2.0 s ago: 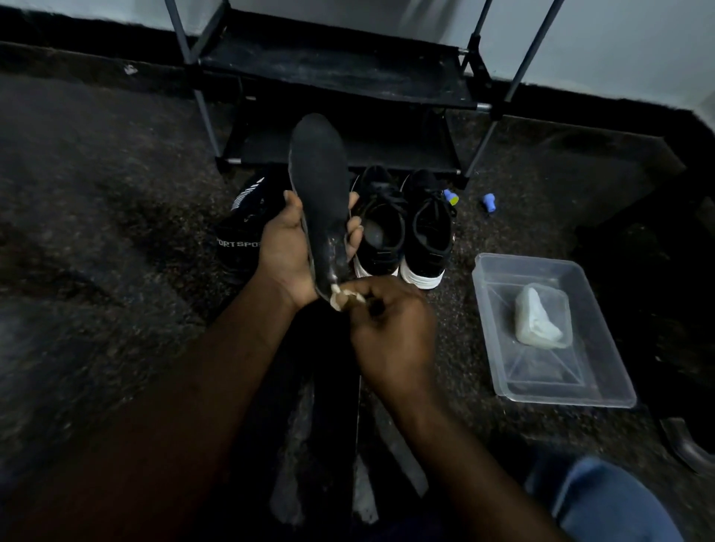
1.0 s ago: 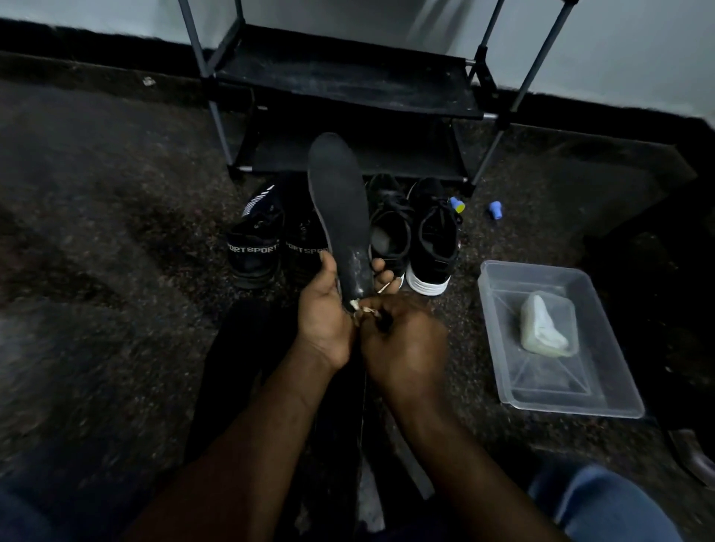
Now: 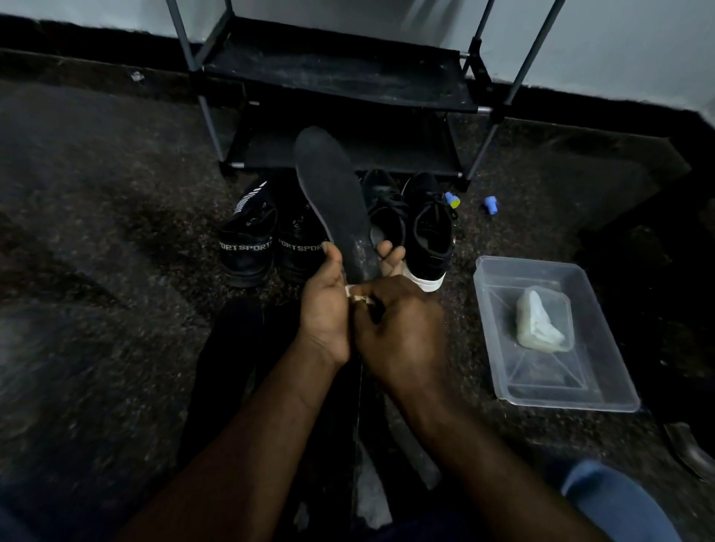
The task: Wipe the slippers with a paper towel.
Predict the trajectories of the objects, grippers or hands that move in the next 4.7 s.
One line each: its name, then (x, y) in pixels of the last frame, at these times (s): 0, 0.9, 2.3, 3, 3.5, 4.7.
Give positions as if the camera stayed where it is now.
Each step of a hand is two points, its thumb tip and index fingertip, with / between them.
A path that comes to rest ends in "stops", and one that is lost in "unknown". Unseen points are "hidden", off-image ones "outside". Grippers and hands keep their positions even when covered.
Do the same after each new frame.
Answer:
black insole slipper with pale edge: (336, 210) (343, 219) (373, 236) (379, 240) (386, 239) (377, 228)
small crumpled paper towel: (356, 295) (361, 291) (401, 292) (375, 277) (359, 288) (368, 259)
left hand: (338, 241)/(399, 252) (340, 245)/(404, 253) (354, 248)/(397, 260) (358, 249)/(403, 265) (360, 252)/(384, 255) (358, 248)/(377, 252)
right hand: (361, 301)/(353, 289) (372, 299)/(363, 289) (406, 299)/(408, 294) (394, 281)/(387, 269) (372, 298)/(375, 300) (380, 271)/(381, 270)

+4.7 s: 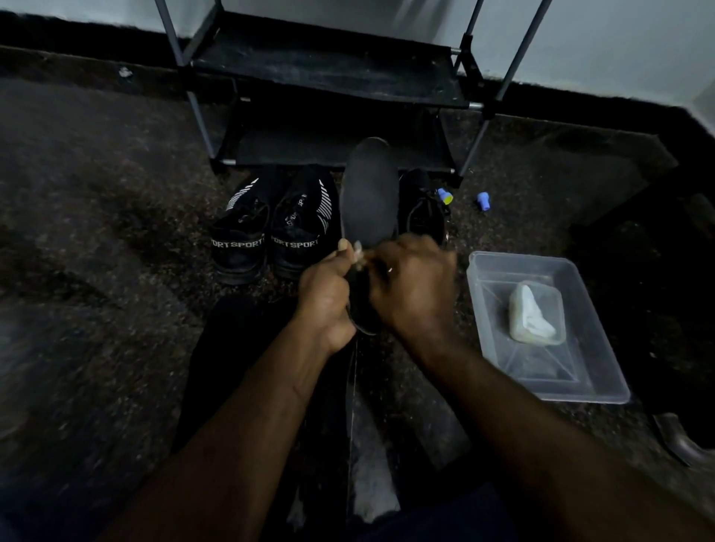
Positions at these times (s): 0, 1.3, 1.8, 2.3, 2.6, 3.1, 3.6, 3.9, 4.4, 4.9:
black insole slipper with pale edge: (369, 224) (358, 232) (384, 226) (390, 227) (379, 230) (381, 222) (378, 216) (360, 230) (366, 210) (361, 214)
small crumpled paper towel: (360, 255) (387, 243) (384, 255) (370, 283) (355, 294) (360, 269) (381, 237) (351, 294) (359, 261) (369, 229)
left hand: (350, 244)/(369, 248) (345, 236)/(367, 239) (364, 246)/(388, 240) (359, 245)/(394, 250) (353, 242)/(393, 248) (358, 240)/(401, 252) (357, 240)/(399, 243) (344, 241)/(389, 251) (346, 238)/(391, 248) (349, 240)/(382, 239)
right hand: (372, 266)/(374, 266) (392, 245)/(392, 245) (394, 251)/(392, 251) (371, 293)/(369, 284) (361, 304)/(359, 298) (365, 278)/(360, 278) (390, 243)/(392, 246) (354, 305)/(353, 306) (366, 268)/(364, 273) (375, 231)/(377, 233)

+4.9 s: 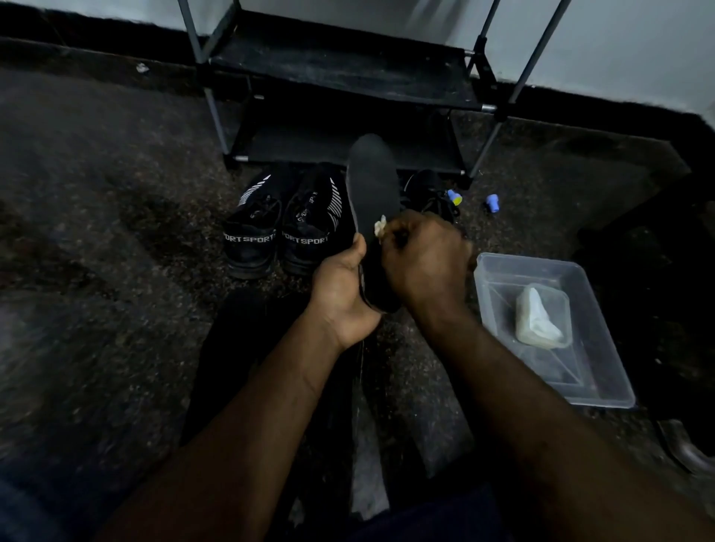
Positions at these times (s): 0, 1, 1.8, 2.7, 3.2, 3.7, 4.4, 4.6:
black insole slipper with pale edge: (373, 212) (381, 164) (362, 181) (349, 175) (345, 174) (348, 165) (344, 149) (349, 143)
small crumpled paper towel: (381, 227) (370, 209) (352, 229) (338, 217) (333, 227) (333, 214) (334, 198) (337, 188)
left hand: (361, 237)/(393, 238) (365, 173)/(402, 192) (343, 206)/(381, 215) (333, 198)/(368, 208) (327, 190)/(364, 200) (330, 186)/(368, 197) (326, 174)/(363, 186) (329, 173)/(363, 180)
right hand: (387, 229)/(389, 231) (382, 217)/(383, 226) (361, 242)/(361, 243) (345, 235)/(344, 232) (342, 245)/(338, 240) (343, 228)/(340, 221) (343, 215)/(339, 205) (344, 197)/(343, 192)

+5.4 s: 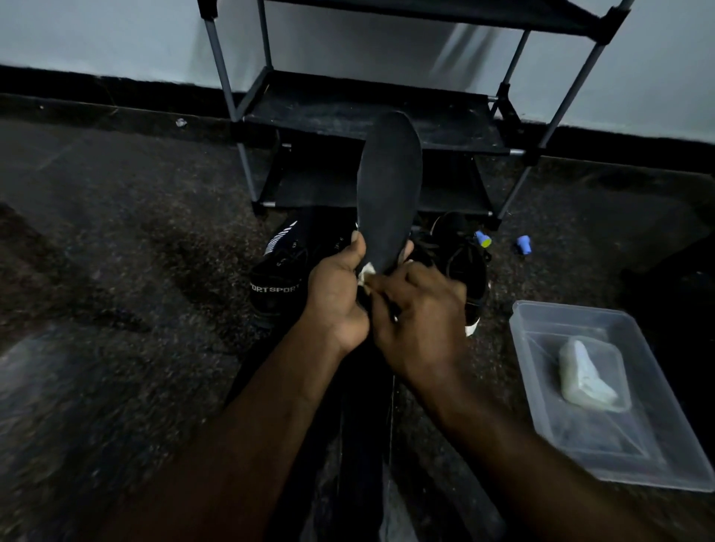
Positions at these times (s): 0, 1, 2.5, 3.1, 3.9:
black insole slipper with pale edge: (388, 207) (402, 239) (437, 416) (433, 372) (433, 372)
small crumpled paper towel: (366, 276) (420, 255) (458, 392) (429, 376) (432, 379)
left hand: (361, 236)/(392, 242) (380, 262)/(399, 256) (423, 432)/(423, 431) (421, 406)/(412, 379) (427, 410)/(416, 357)
right hand: (375, 292)/(369, 284) (428, 257)/(427, 250) (467, 391)/(466, 390) (435, 378)/(433, 376) (438, 380)/(436, 377)

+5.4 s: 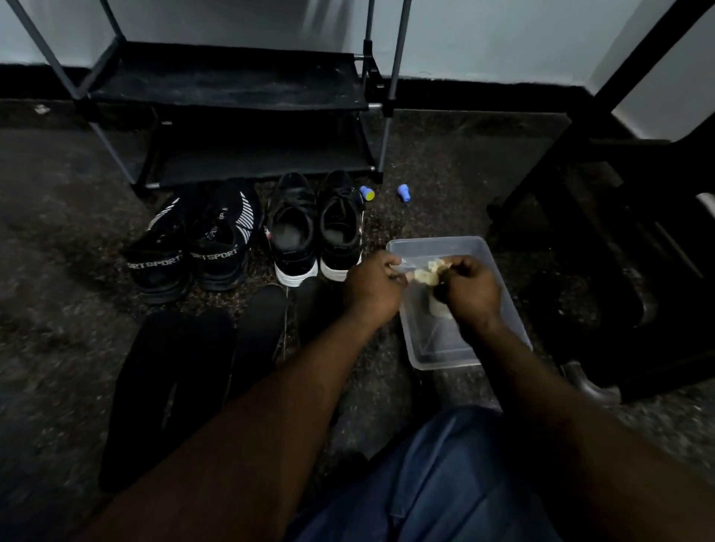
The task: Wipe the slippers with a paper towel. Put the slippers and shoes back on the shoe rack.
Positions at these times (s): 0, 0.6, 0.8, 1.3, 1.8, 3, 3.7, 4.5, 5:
black insole slipper with pale edge: (317, 311) (317, 311) (317, 311) (320, 342) (320, 347) (313, 250) (345, 123) (343, 103) (341, 90)
black insole slipper with pale edge: (259, 341) (259, 341) (259, 341) (252, 349) (260, 350) (254, 249) (296, 116) (302, 100) (297, 80)
small crumpled paper towel: (429, 273) (451, 263) (460, 289) stops
left hand: (408, 276)/(401, 264) (408, 281)/(405, 276) (373, 284)/(373, 277) (247, 361)/(243, 343) (249, 372)/(233, 355) (245, 260)/(250, 263) (292, 129)/(293, 131) (301, 131)/(301, 129) (305, 117)/(304, 118)
right hand: (442, 276)/(435, 267) (451, 261)/(456, 255) (397, 278)/(400, 272) (305, 361)/(338, 336) (322, 371)/(344, 363) (319, 249)/(326, 263) (352, 133)/(363, 145) (351, 125)/(358, 130) (348, 119)/(356, 125)

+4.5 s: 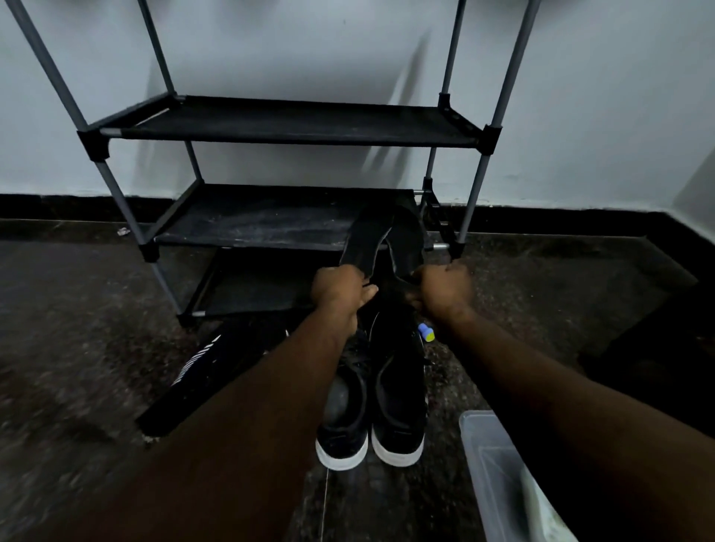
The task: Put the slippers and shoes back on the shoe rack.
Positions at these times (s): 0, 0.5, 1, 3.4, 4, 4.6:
black insole slipper with pale edge: (407, 246) (405, 232) (405, 224) (395, 224) stops
black insole slipper with pale edge: (364, 246) (360, 226) (365, 222) (359, 223) stops
plain black insole slipper: hidden hidden hidden outside (285, 356) (306, 252)
plain black insole slipper: hidden hidden hidden outside (204, 420) (238, 258)
left hand: (360, 277)/(359, 272) (366, 261)/(363, 258) (372, 255)/(374, 255) outside (202, 414)/(196, 368) (239, 303)/(238, 257)
right hand: (416, 272)/(423, 273) (411, 261)/(420, 267) (408, 247)/(414, 254) outside (259, 389)/(272, 393) (296, 286)/(303, 273)

